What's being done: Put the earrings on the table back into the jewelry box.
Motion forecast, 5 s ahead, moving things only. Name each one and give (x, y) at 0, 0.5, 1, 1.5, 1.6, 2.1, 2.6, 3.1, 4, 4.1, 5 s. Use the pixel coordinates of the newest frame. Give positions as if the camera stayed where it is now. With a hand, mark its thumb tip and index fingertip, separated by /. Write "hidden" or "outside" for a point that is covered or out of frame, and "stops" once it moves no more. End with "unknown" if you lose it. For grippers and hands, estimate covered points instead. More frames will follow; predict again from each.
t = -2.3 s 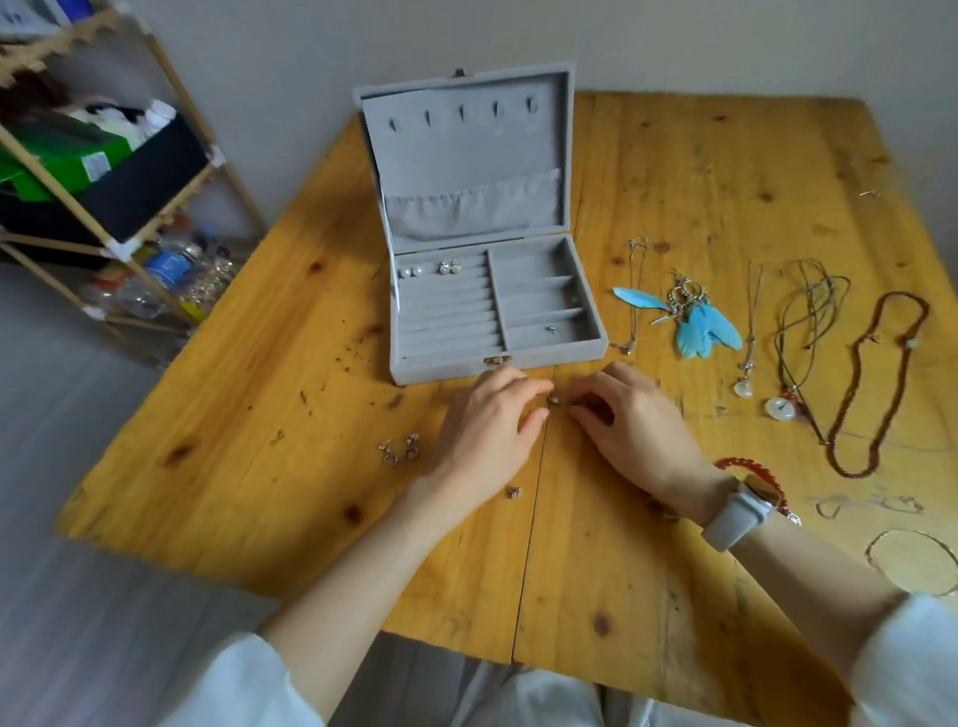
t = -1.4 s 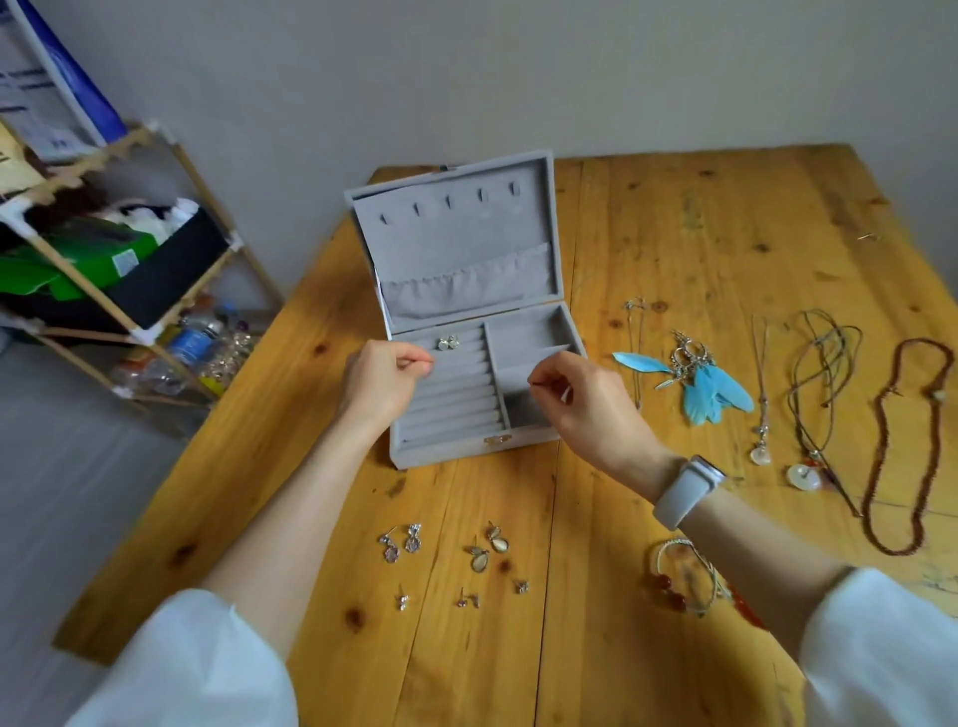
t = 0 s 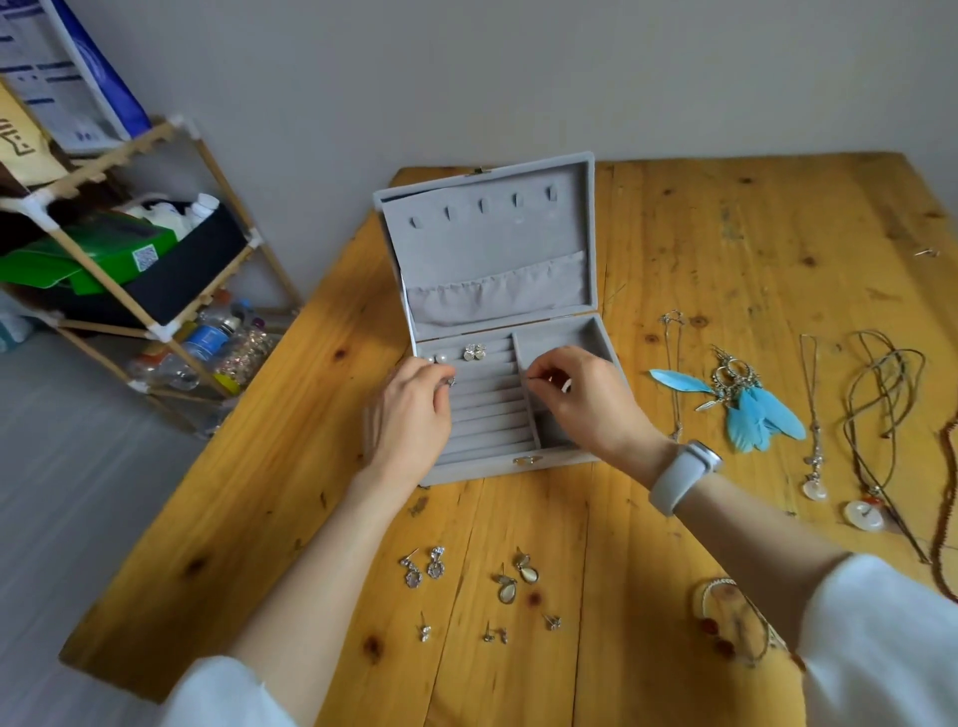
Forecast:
silver and purple drop earring: (410, 571) (410, 571) (410, 571) (410, 571) (410, 571) (423, 576) (395, 571) (401, 588) hidden hidden (380, 472)
silver and purple drop earring: (436, 565) (436, 565) (436, 565) (436, 565) (436, 565) (443, 550) (476, 542) (516, 564) (487, 529) (466, 522) (437, 424)
left hand: (439, 381)/(450, 366) (437, 399)/(453, 376) (437, 405)/(442, 381) (392, 451)/(399, 428) (384, 519)/(398, 504) (415, 570)/(420, 552) (387, 552)/(396, 557) (397, 568)/(408, 564) (396, 517)/(409, 508) (391, 496)/(401, 500) (384, 451)/(380, 450)
right hand: (531, 375)/(523, 372) (472, 371)/(468, 376) (469, 367)/(463, 368) (463, 426)/(452, 422) (437, 517)/(419, 509) (458, 532)/(449, 527) (487, 520)/(482, 536) (524, 538)/(498, 544) (489, 496)/(468, 479) (465, 490)/(447, 483) (439, 395)/(428, 403)

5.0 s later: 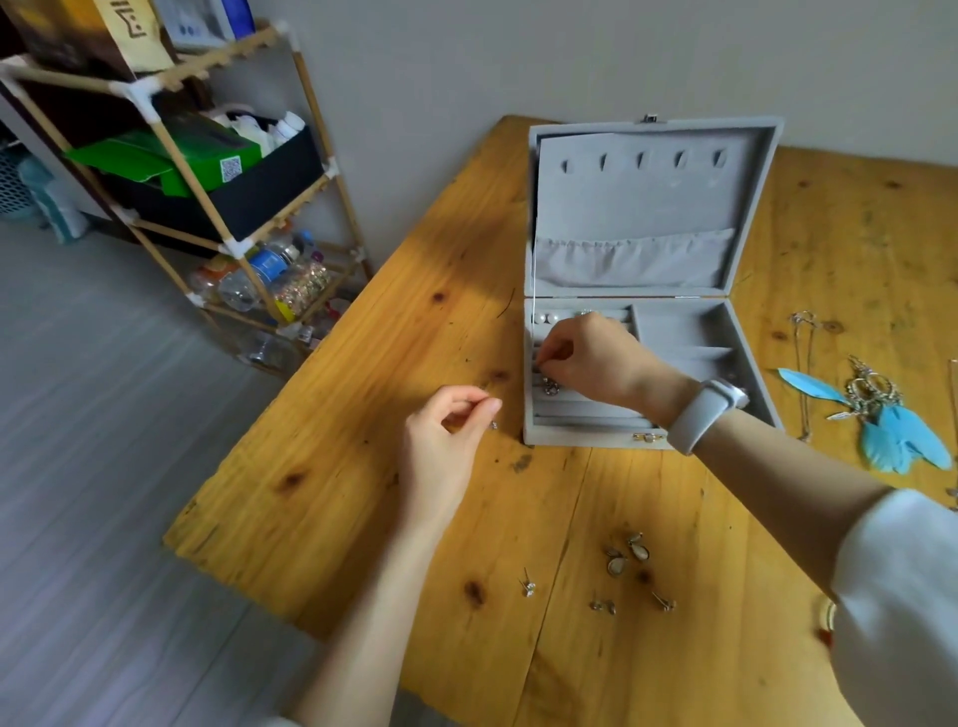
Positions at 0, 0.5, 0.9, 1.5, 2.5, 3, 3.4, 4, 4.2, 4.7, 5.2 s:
silver and purple drop earring: (494, 421) (490, 413) (494, 422) (562, 414) (545, 391) stops
tiny pearl stud earring: (531, 586) (531, 586) (531, 586) (531, 586) (531, 586) (531, 586) (531, 586) (531, 586) (531, 595) (612, 532) (635, 440)
left hand: (495, 402)/(495, 400) (481, 400)/(488, 384) (487, 405)/(499, 394) (557, 389)/(567, 391) (550, 368)/(557, 366) (548, 365)/(554, 368) (542, 362)/(544, 339) (472, 540)/(479, 525) (495, 567)/(505, 566) (533, 596)/(542, 588) (523, 507)/(544, 508)
right hand: (554, 356)/(538, 361) (550, 359)/(541, 366) (567, 378)/(540, 365) (628, 378)/(606, 362) (599, 396)/(574, 376) (602, 397)/(580, 378) (621, 408)/(594, 385) (527, 570)/(515, 555) (538, 566)/(528, 551) (613, 509)/(605, 515) (630, 439)/(620, 430)

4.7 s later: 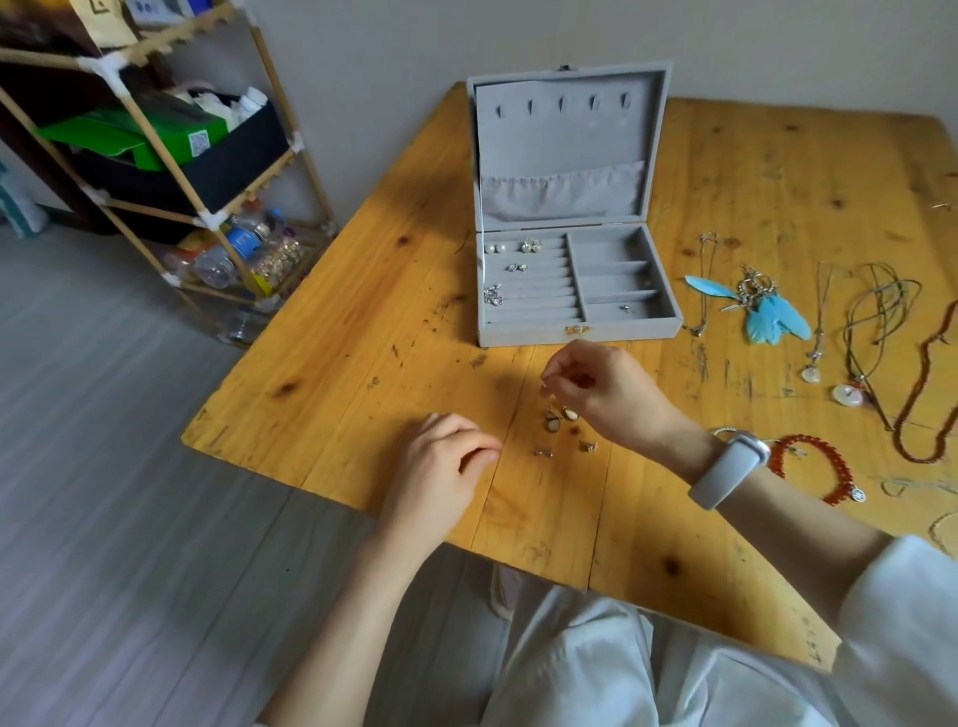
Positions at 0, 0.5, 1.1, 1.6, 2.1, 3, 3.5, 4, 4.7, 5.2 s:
tiny pearl stud earring: hidden hidden hidden hidden (506, 293) (528, 304) (521, 308) stops
tiny pearl stud earring: (543, 390) (557, 318) (527, 303) (520, 308) (529, 308) stops
small dark metal stud earring: (539, 451) (539, 451) (539, 451) (539, 451) (539, 451) (539, 451) (539, 451) (537, 452) (496, 320) (502, 318)
small dark metal stud earring: (549, 453) (549, 453) (549, 453) (549, 453) (549, 453) (549, 453) hidden hidden (585, 335) (577, 325)
left hand: (489, 453)/(496, 447) (478, 386)/(494, 386) (466, 342)/(475, 342) (471, 345)/(483, 339) (500, 303)/(511, 292) (525, 298)/(534, 298) (506, 422)/(515, 414) (536, 457)/(534, 446) (493, 324)/(503, 317) (495, 308)/(507, 311)
right hand: (545, 375)/(538, 379) (556, 322)/(546, 313) (530, 299)/(522, 299) (529, 300)/(521, 301) (578, 302)/(559, 290) (581, 303)/(559, 297) (570, 404)/(562, 401) (559, 440)/(558, 439) (592, 335)/(578, 334) (589, 323)/(574, 321)

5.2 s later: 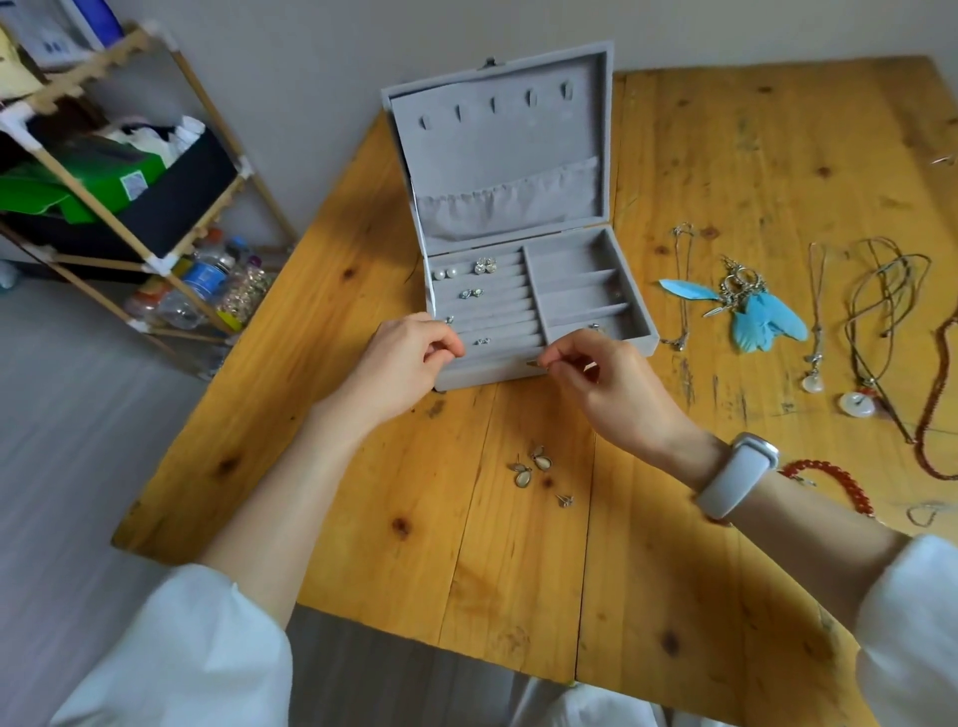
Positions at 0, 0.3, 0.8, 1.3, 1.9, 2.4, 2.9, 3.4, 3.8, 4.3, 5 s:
small dark metal stud earring: (536, 363) (538, 364) (532, 362) (492, 336) (490, 338) (470, 356) (461, 360) stops
small silver stud earring: (563, 501) (563, 501) (563, 501) (563, 501) (563, 501) (563, 501) (563, 501) (563, 501) hidden hidden (566, 478)
small silver stud earring: (569, 499) (569, 499) (569, 499) (569, 499) (569, 499) (569, 499) (569, 499) (569, 499) (576, 491) (585, 479) (574, 477)
left hand: (448, 345)/(463, 347) (449, 350)/(465, 355) (445, 351)/(465, 346) (436, 360)/(451, 348) (456, 371)/(456, 359) (438, 380)/(443, 351) (438, 393)/(439, 355) (437, 396)/(431, 347) (489, 460)/(492, 437) (577, 501)/(568, 483) (568, 482)/(566, 474)
right hand: (551, 358)/(533, 356) (552, 360)/(537, 359) (536, 349)/(526, 346) (502, 326)/(485, 332) (498, 328)/(483, 333) (476, 340)/(464, 348) (465, 337)/(457, 346) (480, 333)/(471, 336) (560, 483)/(547, 473) (591, 466)/(581, 468) (577, 464)/(569, 468)

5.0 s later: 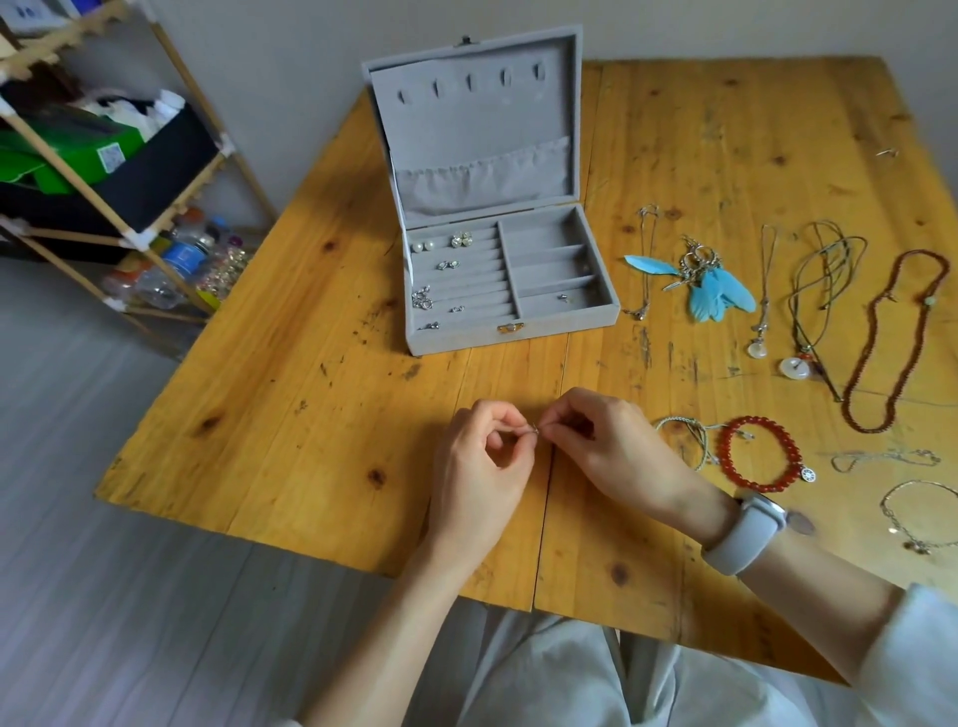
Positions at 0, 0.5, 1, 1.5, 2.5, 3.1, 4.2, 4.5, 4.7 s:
small silver stud earring: (530, 430) (465, 336) (477, 320) (478, 319) (474, 321) (475, 318) hidden hidden (473, 323)
small silver stud earring: (537, 430) (543, 337) (519, 303) (516, 303) (484, 315) (486, 315) hidden hidden (481, 319)
left hand: (532, 435)/(529, 425) (461, 337)/(473, 324) (471, 313)/(483, 313) (480, 311)/(487, 308) (455, 333)/(463, 321) (460, 334)/(464, 320) (468, 323)/(469, 300) (592, 275)/(583, 240) (617, 257)/(592, 220)
right hand: (541, 419)/(533, 423) (546, 328)/(534, 325) (524, 288)/(513, 290) (525, 286)/(510, 287) (485, 298)/(480, 311) (506, 297)/(485, 303) (531, 312)/(504, 291) (655, 256)/(643, 244) (672, 214)/(671, 200)

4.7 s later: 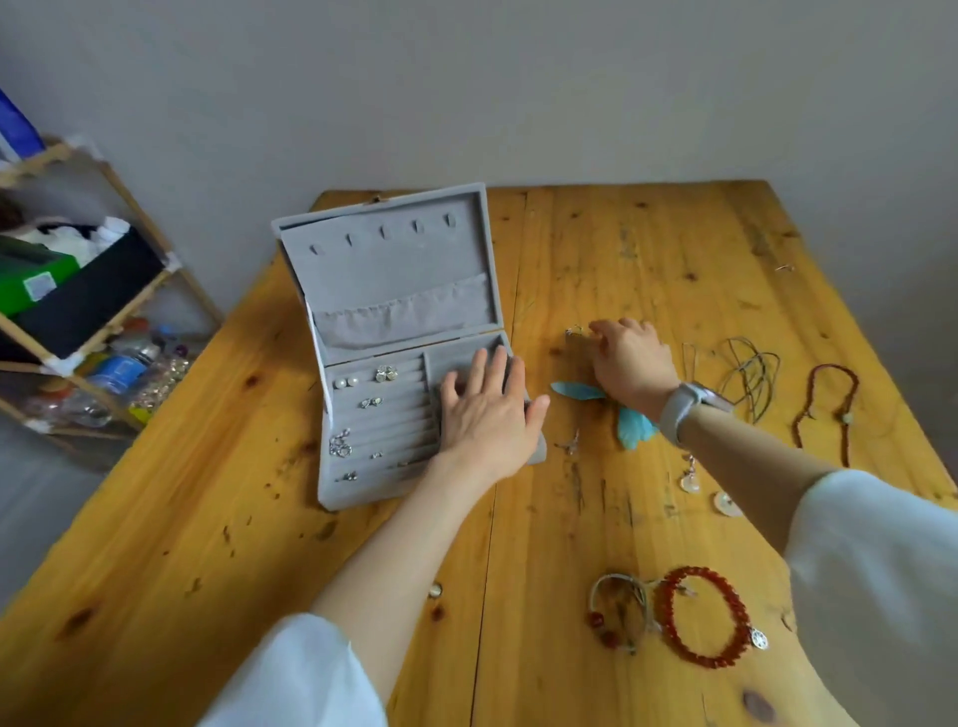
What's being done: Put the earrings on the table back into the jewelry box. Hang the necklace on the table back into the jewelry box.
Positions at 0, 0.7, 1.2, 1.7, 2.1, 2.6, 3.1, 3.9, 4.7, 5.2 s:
thin silver chain necklace: (578, 382) (557, 383) (362, 212) (307, 243) (332, 273) (313, 274) (323, 278) stops
blue feather earring: (635, 426) (635, 426) (635, 426) (635, 426) (635, 426) (635, 426) (635, 426) (635, 426) (639, 424) (656, 422)
left hand: (542, 388)/(516, 348) (499, 387)/(485, 353) (340, 323)/(331, 286) (338, 352)/(341, 334) (333, 344)/(343, 331) (328, 346)/(341, 332) (330, 355)/(340, 333) (548, 413)/(540, 369) (563, 414)/(544, 375) (605, 383)/(580, 382)
right hand: (595, 337)/(594, 321) (551, 293)/(540, 286) (364, 108)/(341, 114) (327, 127)/(307, 136) (336, 213)/(335, 226) (310, 221)/(322, 227) (341, 233)/(341, 232) (617, 352)/(603, 341) (594, 362)/(599, 361) (655, 339)/(651, 345)

